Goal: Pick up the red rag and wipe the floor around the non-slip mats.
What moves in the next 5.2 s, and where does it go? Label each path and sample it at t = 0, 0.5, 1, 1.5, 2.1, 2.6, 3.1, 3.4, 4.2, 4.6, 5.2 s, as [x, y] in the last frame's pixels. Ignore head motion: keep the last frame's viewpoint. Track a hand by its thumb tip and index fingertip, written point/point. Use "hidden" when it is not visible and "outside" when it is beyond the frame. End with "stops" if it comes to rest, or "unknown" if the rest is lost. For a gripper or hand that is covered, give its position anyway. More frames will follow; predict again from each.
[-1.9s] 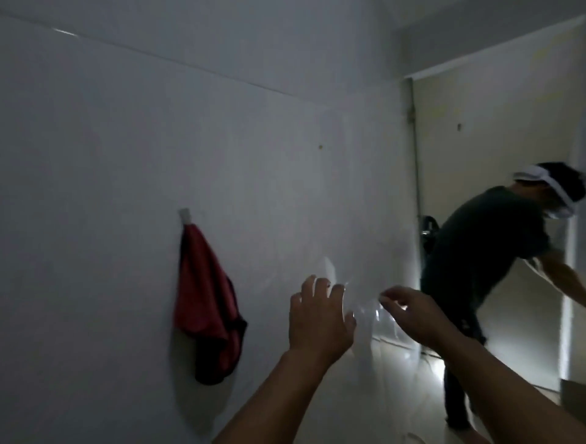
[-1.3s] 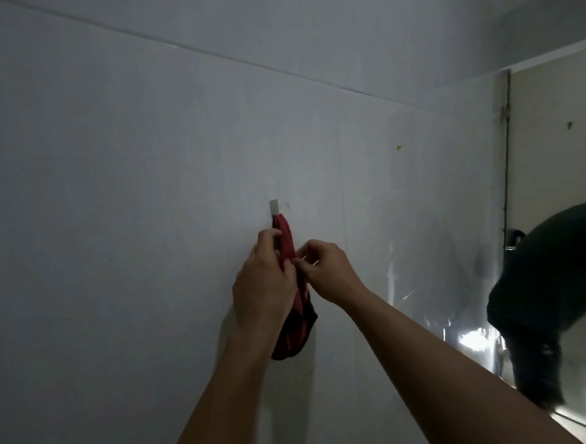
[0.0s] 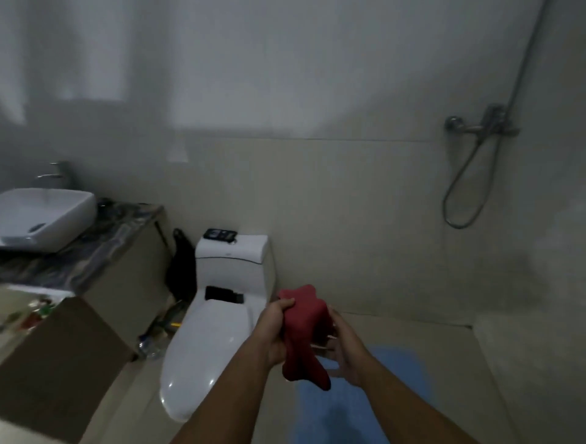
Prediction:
red rag with black trim: [305, 331] [333, 348] [329, 329] [313, 320] [309, 335] [290, 359] [282, 367] [286, 344] [315, 345] [338, 360] [384, 355]
left hand: [300, 303]/[312, 316] [317, 315]/[324, 318] [292, 297]/[290, 301] [273, 290]/[269, 290] [253, 308]/[260, 303] [227, 330]/[233, 330] [242, 314]/[231, 297] [271, 320]/[279, 318] [283, 337]/[291, 320] [301, 347]/[305, 344] [349, 333]/[347, 337]
right hand: [326, 310]/[311, 329] [351, 335]/[346, 328] [372, 317]/[382, 301] [364, 319]/[372, 301] [364, 329]/[357, 322] [340, 367]/[340, 375] [305, 366]/[280, 373] [294, 333]/[288, 322] [325, 325]/[331, 324] [352, 337]/[349, 332] [404, 335]/[402, 330]

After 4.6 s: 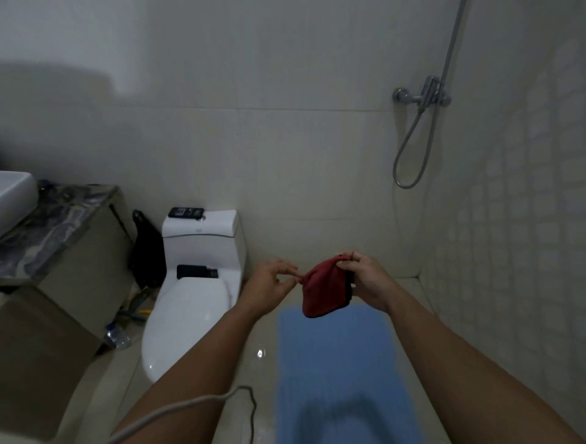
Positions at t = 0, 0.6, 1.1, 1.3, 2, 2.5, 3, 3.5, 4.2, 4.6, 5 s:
red rag with black trim: [326, 287] [365, 279] [349, 293] [331, 306] [287, 403] [247, 397] [244, 402] [262, 412] [267, 379] [263, 353] [263, 333]
left hand: [297, 278]/[300, 276] [333, 265]/[332, 268] [320, 282]/[323, 276] [299, 307]/[309, 306] [277, 441]/[267, 433] outside outside/[250, 442] outside [274, 435]/[263, 440] [281, 390]/[276, 387] [294, 356]/[292, 352]
right hand: [337, 265]/[334, 261] [375, 261]/[373, 258] [353, 272]/[357, 277] [330, 289]/[329, 296] [283, 391]/[287, 396] [249, 414]/[242, 401] [249, 418]/[238, 407] [275, 420]/[261, 416] [273, 389]/[266, 383] [262, 365]/[259, 353] [261, 342]/[258, 333]

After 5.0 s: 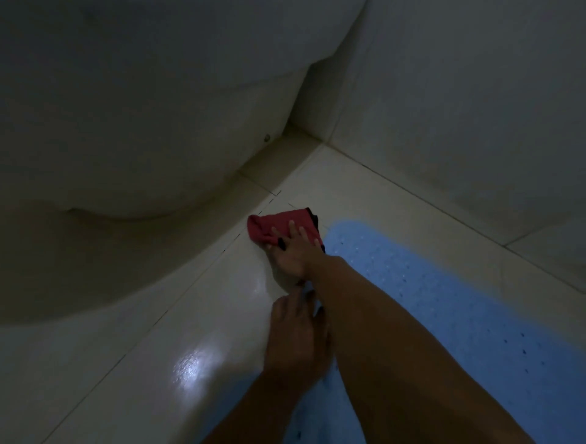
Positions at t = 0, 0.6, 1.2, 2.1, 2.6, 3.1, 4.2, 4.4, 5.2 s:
red rag with black trim: [284, 229] [323, 200] [397, 225] [437, 255] [522, 289] outside outside outside hidden
left hand: [336, 341]/[335, 322] [352, 328]/[336, 293] [343, 325]/[329, 286] [436, 380]/[425, 336] [435, 386]/[425, 340] [428, 378]/[420, 334] [427, 380]/[414, 333] [450, 403]/[411, 348] outside
right hand: [267, 243]/[274, 226] [315, 207]/[319, 205] [387, 231]/[381, 227] [421, 265]/[426, 251] [509, 297]/[513, 299] outside outside outside unknown

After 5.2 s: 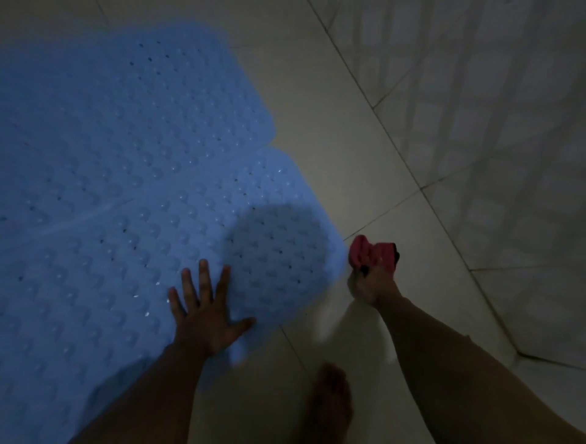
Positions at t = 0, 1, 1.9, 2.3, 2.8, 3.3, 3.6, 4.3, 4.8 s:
red rag with black trim: [373, 256] [245, 390] outside outside outside outside outside outside hidden
left hand: [256, 318]/[220, 266] [163, 363]/[135, 344] outside outside outside outside outside outside unknown
right hand: [365, 280]/[358, 273] outside/[248, 413] outside outside outside outside outside outside unknown

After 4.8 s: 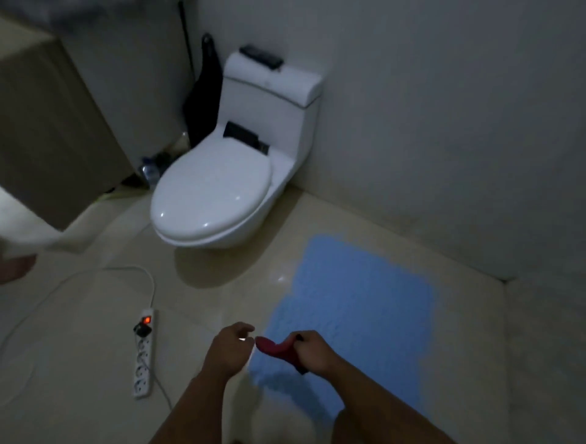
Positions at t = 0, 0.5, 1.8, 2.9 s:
red rag with black trim: [282, 350] [486, 372] outside hidden
left hand: [247, 345]/[253, 335] [462, 354]/[477, 360] outside unknown
right hand: [278, 349]/[285, 357] [504, 350]/[488, 345] outside unknown

